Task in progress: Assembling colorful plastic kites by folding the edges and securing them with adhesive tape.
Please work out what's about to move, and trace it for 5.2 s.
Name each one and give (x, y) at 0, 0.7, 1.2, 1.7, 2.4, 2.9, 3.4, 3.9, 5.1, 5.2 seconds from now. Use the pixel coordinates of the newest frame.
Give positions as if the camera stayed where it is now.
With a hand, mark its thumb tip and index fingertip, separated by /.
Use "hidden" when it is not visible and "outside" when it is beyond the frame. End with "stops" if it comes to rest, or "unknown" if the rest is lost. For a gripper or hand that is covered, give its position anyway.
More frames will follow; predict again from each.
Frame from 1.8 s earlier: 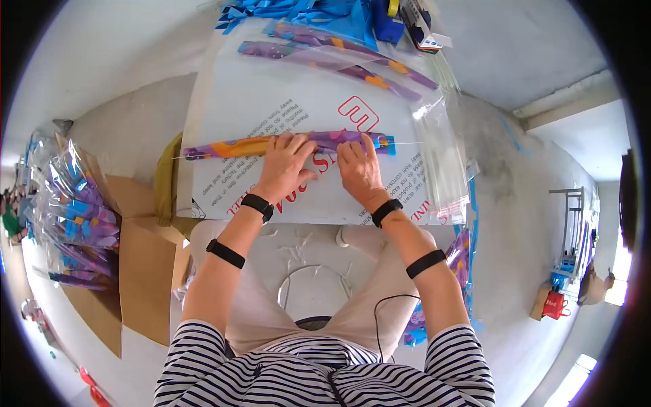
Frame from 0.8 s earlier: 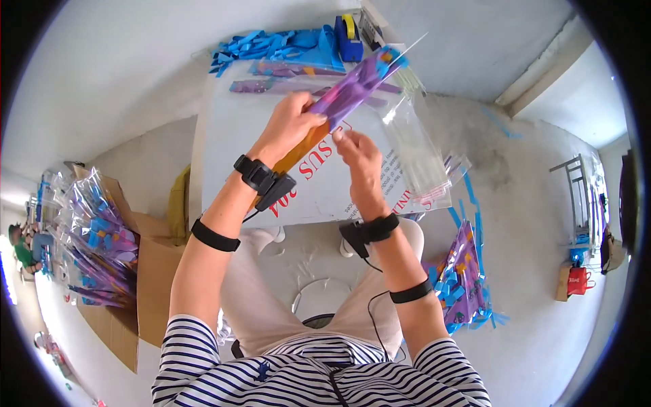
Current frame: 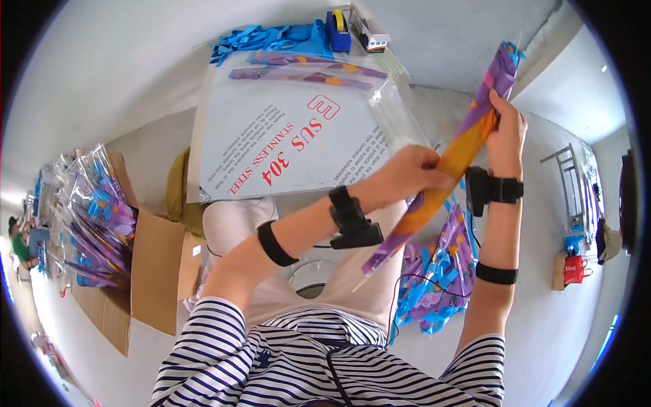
folded purple and orange kite: (458, 158) (470, 223) (438, 216) (414, 245) (414, 320) (410, 331) (407, 321) (401, 311) (395, 275) (391, 261)
clear plastic sleeve: hidden hidden (387, 129) (337, 175) (355, 187) (354, 186) (352, 190) (354, 188) (275, 141) (276, 138)
left hand: (448, 183)/(445, 183) (344, 137)/(343, 116) (353, 154)/(358, 132) (322, 194)/(316, 198) (361, 216)/(358, 213) (365, 210)/(363, 210) (368, 220)/(369, 221) (367, 223)/(373, 228) (228, 75)/(233, 69) (213, 75)/(220, 71)
right hand: (492, 90)/(487, 93) (477, 194)/(472, 194) (439, 191)/(434, 198) (409, 218)/(409, 227) (405, 306)/(416, 311) (404, 317)/(412, 324) (398, 305)/(402, 313) (394, 295)/(392, 301) (386, 270)/(380, 257) (381, 255)/(373, 241)

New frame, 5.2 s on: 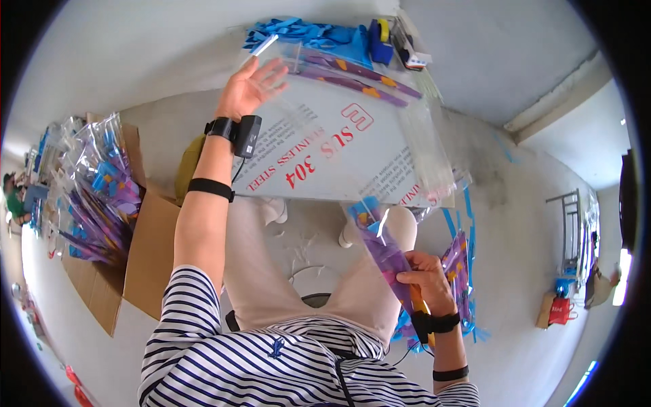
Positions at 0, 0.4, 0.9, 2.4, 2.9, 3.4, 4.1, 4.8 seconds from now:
folded purple and orange kite: (409, 285) (403, 280) (401, 287) (400, 293) (400, 285) (384, 268) (375, 267) (357, 234)
clear plastic sleeve: (320, 142) (305, 173) (309, 180) (307, 193) (322, 167) (316, 166) (321, 163) (291, 146)
left hand: (261, 59)/(267, 56) (250, 121)/(249, 116) (241, 102)/(256, 108) (270, 156)/(290, 165) (263, 84)/(255, 88) (358, 226)/(362, 227) (361, 233)/(362, 227) (339, 201)/(340, 201)
right hand: (401, 278)/(394, 262) (395, 273)/(388, 260) (392, 279)/(384, 265) (387, 285)/(380, 274) (388, 276)/(382, 266) (368, 248)/(368, 235) (360, 244)/(365, 228) (388, 293)/(382, 296)

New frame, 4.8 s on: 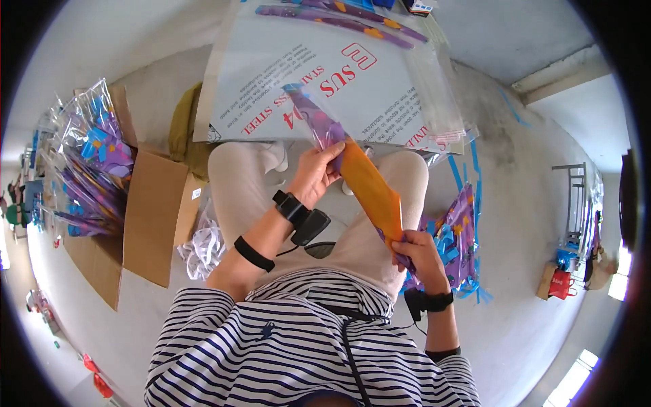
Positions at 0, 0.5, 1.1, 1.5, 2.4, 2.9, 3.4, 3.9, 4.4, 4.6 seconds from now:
folded purple and orange kite: (361, 178) (356, 180) (355, 178) (351, 177) (321, 126) (307, 120) (298, 104) (258, 70) (252, 65) (252, 68)
clear plastic sleeve: (287, 86) (278, 86) (282, 85) (280, 86) (306, 107) (301, 112) (297, 104) (260, 73) (254, 67) (254, 70)
left hand: (341, 142)/(342, 144) (330, 144)/(332, 142) (325, 137)/(338, 146) (317, 126)/(334, 134) (345, 158)/(352, 162) (315, 133)/(329, 136) (324, 142)/(332, 142) (290, 122)/(296, 117) (296, 105)/(304, 106) (295, 128)/(288, 128)
right hand: (396, 243)/(390, 247) (393, 236)/(385, 238) (387, 233)/(380, 238) (386, 237)/(380, 242) (376, 218)/(370, 228) (362, 213)/(357, 222) (358, 196)/(354, 200) (343, 152)/(340, 146) (332, 131)/(327, 119) (337, 133)/(332, 126)

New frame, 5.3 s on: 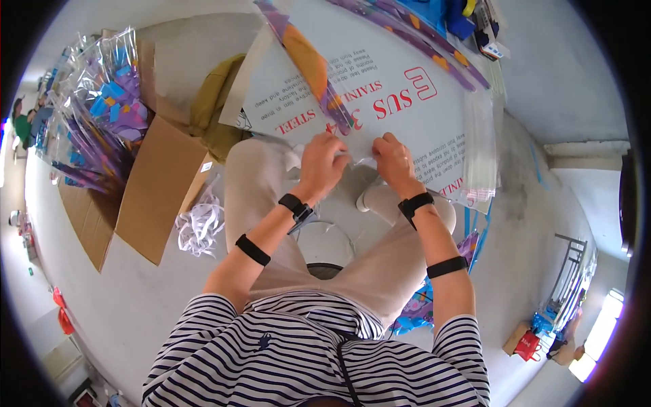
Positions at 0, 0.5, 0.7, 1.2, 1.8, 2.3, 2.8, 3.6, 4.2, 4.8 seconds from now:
left hand: (345, 153)/(342, 151) (349, 153)/(357, 147) (351, 155)/(360, 147) (350, 157)/(356, 144) (354, 162)/(351, 161) (353, 160)/(351, 160) (349, 156)/(347, 154) (340, 153)/(336, 151) (339, 157)/(344, 148) (340, 166)/(357, 148)
right hand: (380, 154)/(377, 151) (379, 155)/(377, 151) (381, 158)/(378, 154) (409, 173)/(405, 170) (403, 150)/(396, 141) (391, 157)/(381, 138) (384, 153)/(382, 145) (371, 143)/(378, 142) (368, 144)/(377, 143) (364, 143)/(377, 137)

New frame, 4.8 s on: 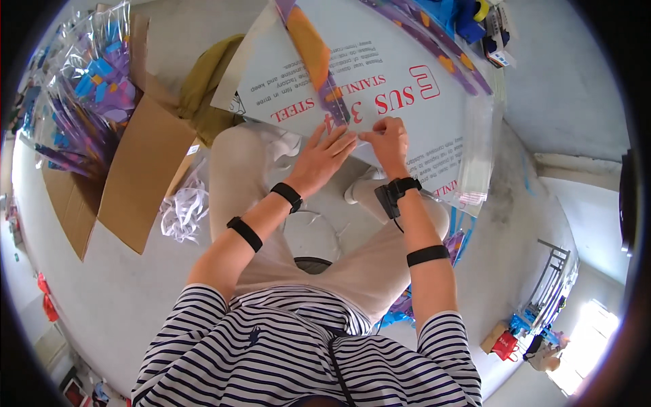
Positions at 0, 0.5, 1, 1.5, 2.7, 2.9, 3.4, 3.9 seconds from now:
folded purple and orange kite: (309, 49) (309, 49) (326, 92) (264, 113) hidden hidden hidden hidden
clear plastic sleeve: (310, 52) (310, 52) (326, 95) (259, 116) hidden hidden hidden hidden
purple kite in clear sleeve: (419, 39) (419, 39) (419, 39) (419, 39) (419, 39) (419, 39) (421, 38) (380, 64)
left hand: (335, 158)/(354, 142) (325, 167)/(326, 157) (355, 198)/(355, 207) (228, 64)/(239, 53) (184, 105)/(181, 88) (358, 114)/(361, 98) (421, 80)/(431, 59) (365, 95)/(366, 85)
right hand: (361, 137)/(375, 132) (362, 134)/(375, 129) (373, 191)/(370, 194) (409, 262)/(404, 254) (396, 167)/(391, 160) (427, 153)/(423, 145) (476, 132)/(483, 124) (446, 150)/(446, 152)

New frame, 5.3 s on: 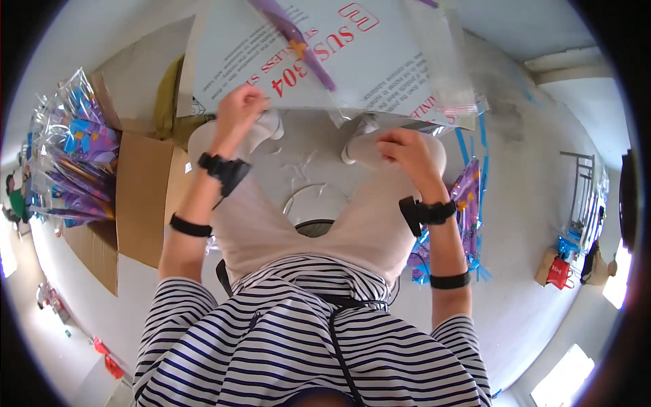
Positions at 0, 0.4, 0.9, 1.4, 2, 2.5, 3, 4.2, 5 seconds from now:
thin clear plastic strip: hidden hidden hidden hidden hidden (378, 112) (388, 161) (399, 168) (417, 161)
left hand: (266, 102)/(260, 100) (221, 146)/(215, 146) (214, 159)/(205, 152) (222, 149)/(215, 145) (242, 137)/(237, 135) (341, 112)/(343, 118) (351, 144)/(346, 152) (381, 161)/(372, 167) (335, 116)/(332, 121)
right hand: (379, 145)/(374, 144) (335, 170)/(332, 169) (353, 227)/(350, 224) (342, 187)/(343, 186) (326, 148)/(318, 145) (420, 135)/(409, 128) (413, 170)/(405, 177) (412, 179)/(417, 175) (418, 146)/(417, 148)

